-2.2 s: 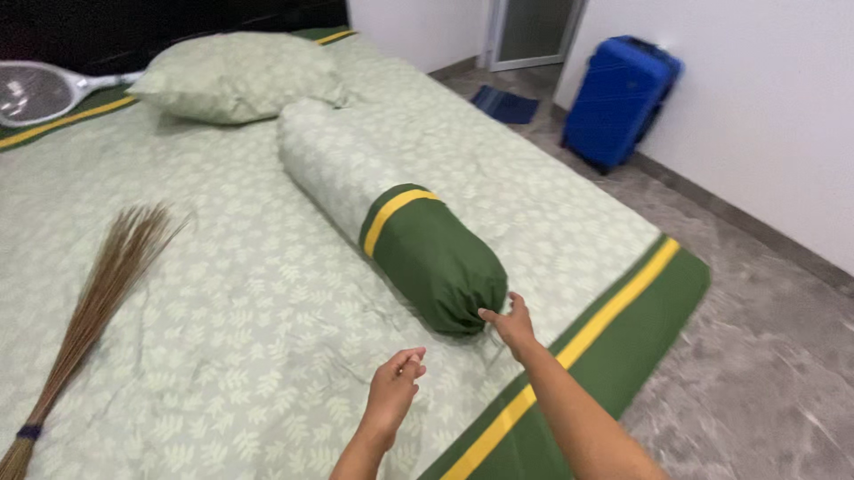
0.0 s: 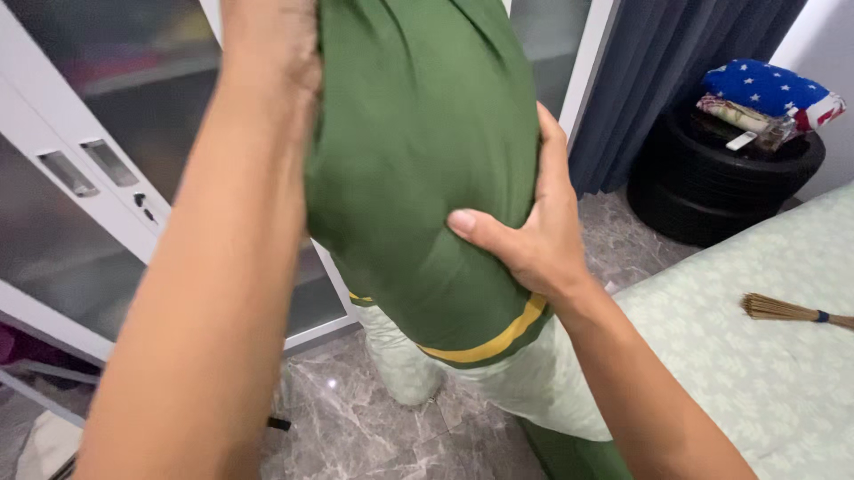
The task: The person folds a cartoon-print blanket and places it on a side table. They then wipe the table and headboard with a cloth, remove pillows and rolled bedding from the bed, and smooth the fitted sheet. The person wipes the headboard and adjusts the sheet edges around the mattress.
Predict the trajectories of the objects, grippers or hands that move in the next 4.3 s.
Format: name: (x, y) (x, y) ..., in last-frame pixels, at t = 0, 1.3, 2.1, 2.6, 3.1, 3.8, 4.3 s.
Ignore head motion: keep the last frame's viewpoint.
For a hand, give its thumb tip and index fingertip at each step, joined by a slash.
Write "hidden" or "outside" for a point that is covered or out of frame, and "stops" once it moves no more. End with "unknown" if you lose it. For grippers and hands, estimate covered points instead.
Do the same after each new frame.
green bolster with yellow stripe: (460, 293) (304, 143) (385, 264) (390, 253) (405, 210) hidden hidden
right hand: (453, 213)/(525, 96) (354, 122)/(396, 82) (397, 274)/(420, 241) (410, 264)/(422, 228) (538, 203)/(547, 161) (713, 162)/(744, 140) (764, 163)/(796, 151)

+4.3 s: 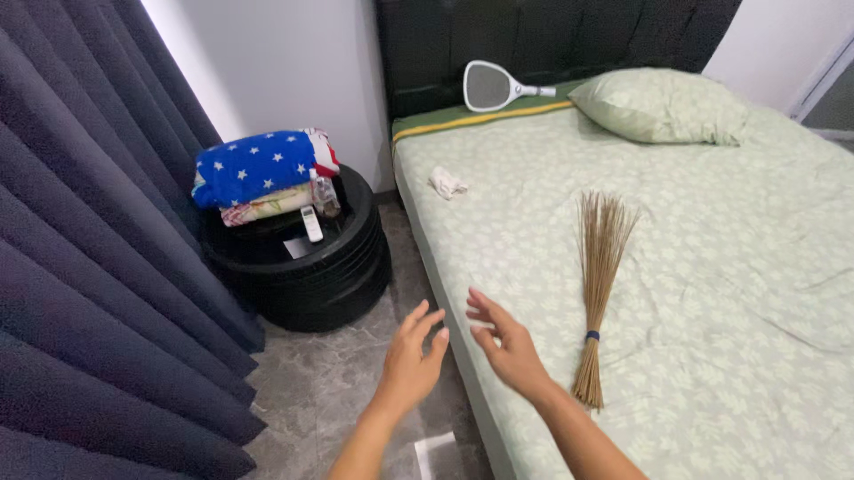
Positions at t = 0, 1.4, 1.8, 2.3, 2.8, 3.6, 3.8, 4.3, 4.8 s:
pale green leaf-print pillow: (658, 107) (658, 107) (658, 107) (658, 107) (629, 109) (587, 163) (586, 152) (580, 104) (636, 56)
left hand: (444, 332)/(440, 311) (470, 112)/(476, 110) (509, 96)/(517, 95) (548, 88)/(555, 84) (546, 107)/(549, 107) (536, 131)/(528, 142) (543, 142)/(527, 156) (559, 67)/(556, 77) (616, 7)/(629, 18)
right hand: (475, 329)/(474, 290) (525, 120)/(533, 112) (568, 106)/(576, 105) (589, 116)/(594, 122) (604, 124)/(607, 143) (605, 154)/(603, 170) (595, 161)/(603, 189) (623, 101)/(638, 109) (698, 69)/(726, 63)

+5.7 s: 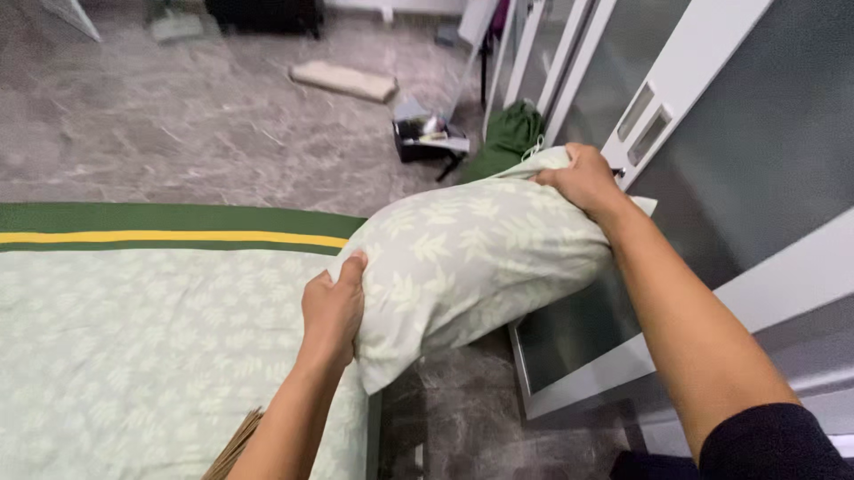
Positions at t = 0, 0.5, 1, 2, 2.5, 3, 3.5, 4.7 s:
pale green leaf-print pillow: (474, 260) (477, 252) (472, 276) (376, 277) hidden hidden hidden hidden
left hand: (359, 256)/(367, 275) (400, 207)/(404, 228) (413, 223)/(408, 243) (215, 308)/(210, 296) outside unknown
right hand: (536, 182)/(551, 171) (529, 233)/(532, 239) (518, 281)/(524, 288) (227, 318)/(203, 297) outside unknown

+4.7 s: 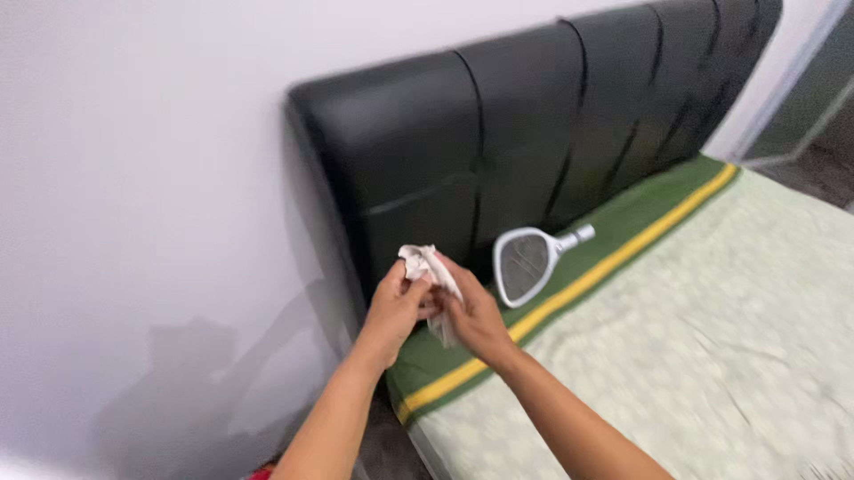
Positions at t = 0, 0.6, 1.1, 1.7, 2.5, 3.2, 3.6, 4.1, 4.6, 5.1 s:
small white cloth: (432, 283) (293, 88) (375, 53) (457, 62) (512, 28) (604, 62) (495, 56) (341, 123) (267, 84) (309, 196)
left hand: (428, 276)/(432, 270) (257, 146)/(259, 154) (283, 110)/(299, 129) (298, 107)/(268, 99) (434, 44)/(406, 55) (425, 41)/(399, 50) (428, 37)/(406, 25) (321, 139)/(298, 107) (265, 226)/(268, 220) (303, 302)/(299, 293)
right hand: (445, 292)/(439, 256) (264, 121)/(259, 109) (346, 68)/(352, 74) (444, 61)/(443, 72) (509, 20)/(510, 24) (601, 81)/(615, 67) (494, 102)/(509, 70) (310, 181)/(313, 144) (281, 119)/(252, 94) (327, 224)/(297, 219)

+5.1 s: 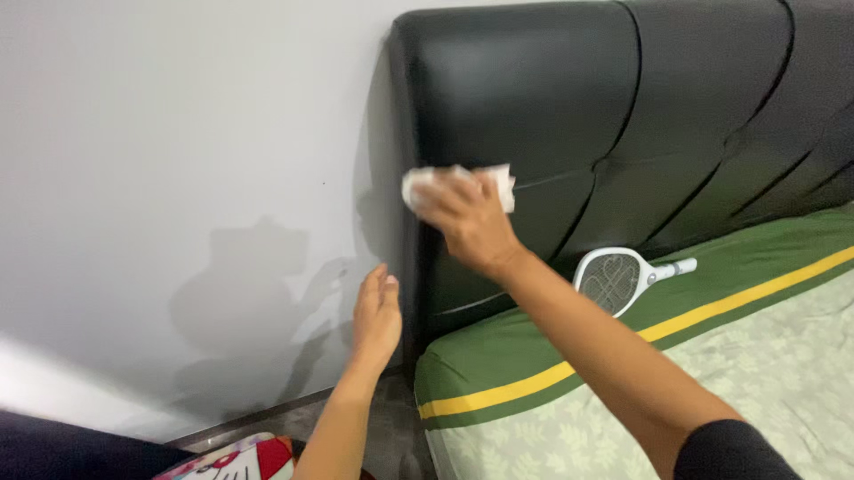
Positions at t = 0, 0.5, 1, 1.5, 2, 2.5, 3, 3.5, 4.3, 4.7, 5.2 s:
small white cloth: (458, 188) (394, 108) (447, 262) (534, 377) (560, 399) (560, 399) (560, 399) (560, 399) (560, 399) (560, 399) hidden
green leaf-print fitted sheet: (734, 360) (734, 360) (734, 360) (734, 360) (734, 360) (586, 381) (562, 381) (539, 402) (583, 455) (630, 460) outside
left hand: (388, 279)/(382, 265) (388, 296)/(375, 277) (384, 343)/(376, 325) (422, 387)/(422, 380) (404, 392)/(407, 391) (396, 375)/(399, 382) (395, 375)/(401, 384) (398, 366)/(403, 375) (403, 410)/(413, 420) outside outside
right hand: (442, 208)/(413, 195) (379, 161)/(385, 137) (428, 300)/(425, 298) (548, 368)/(535, 355) (445, 363)/(468, 344) (440, 354)/(448, 361) (434, 343)/(438, 347) (433, 338)/(439, 341) (442, 378)/(443, 365) (516, 461)/(514, 448) outside

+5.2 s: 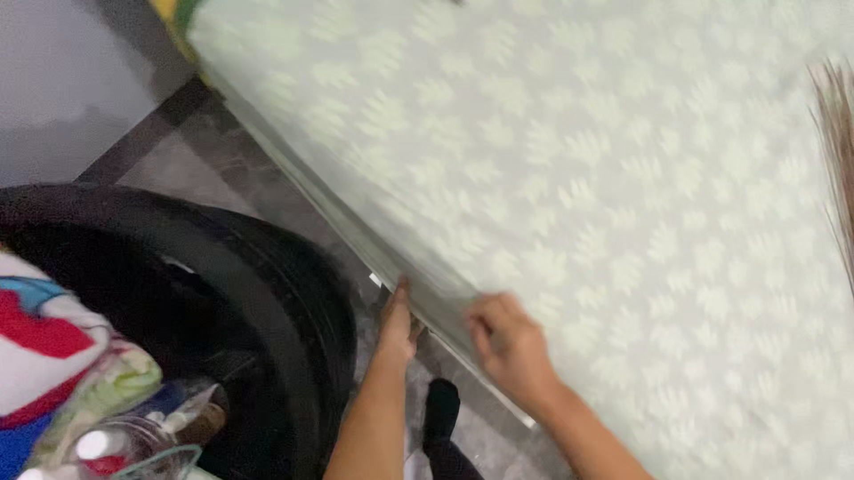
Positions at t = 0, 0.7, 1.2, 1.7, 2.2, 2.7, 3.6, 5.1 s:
green leaf-print fitted sheet: (574, 187) (580, 206) (595, 219) (598, 221) (580, 218) (727, 282) outside outside
left hand: (401, 281)/(409, 284) (443, 265)/(451, 262) (418, 295)/(425, 289) (487, 329)/(480, 327) (712, 475)/(705, 468) outside outside outside
right hand: (478, 326)/(473, 317) (617, 353)/(590, 333) (588, 386)/(569, 371) (723, 435)/(698, 402) (718, 466)/(692, 446) outside outside outside

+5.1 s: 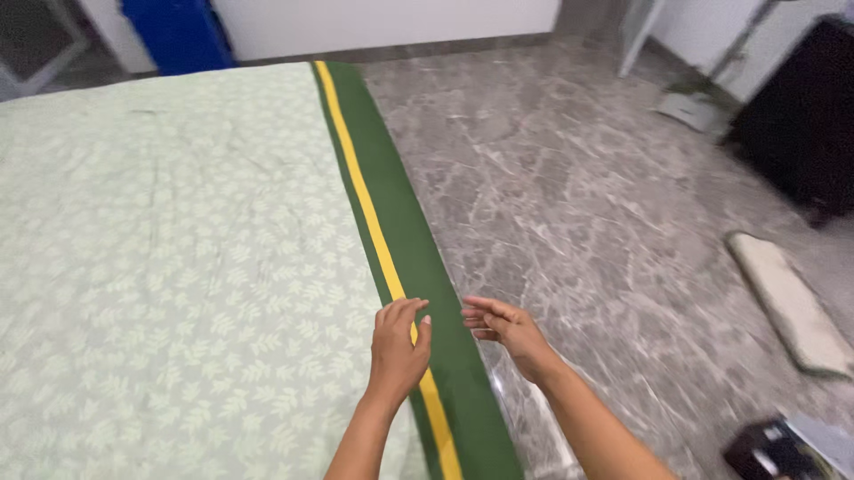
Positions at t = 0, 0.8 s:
left hand: (425, 321)/(423, 303) (463, 256)/(455, 247)
right hand: (485, 315)/(466, 299) (504, 241)/(488, 236)

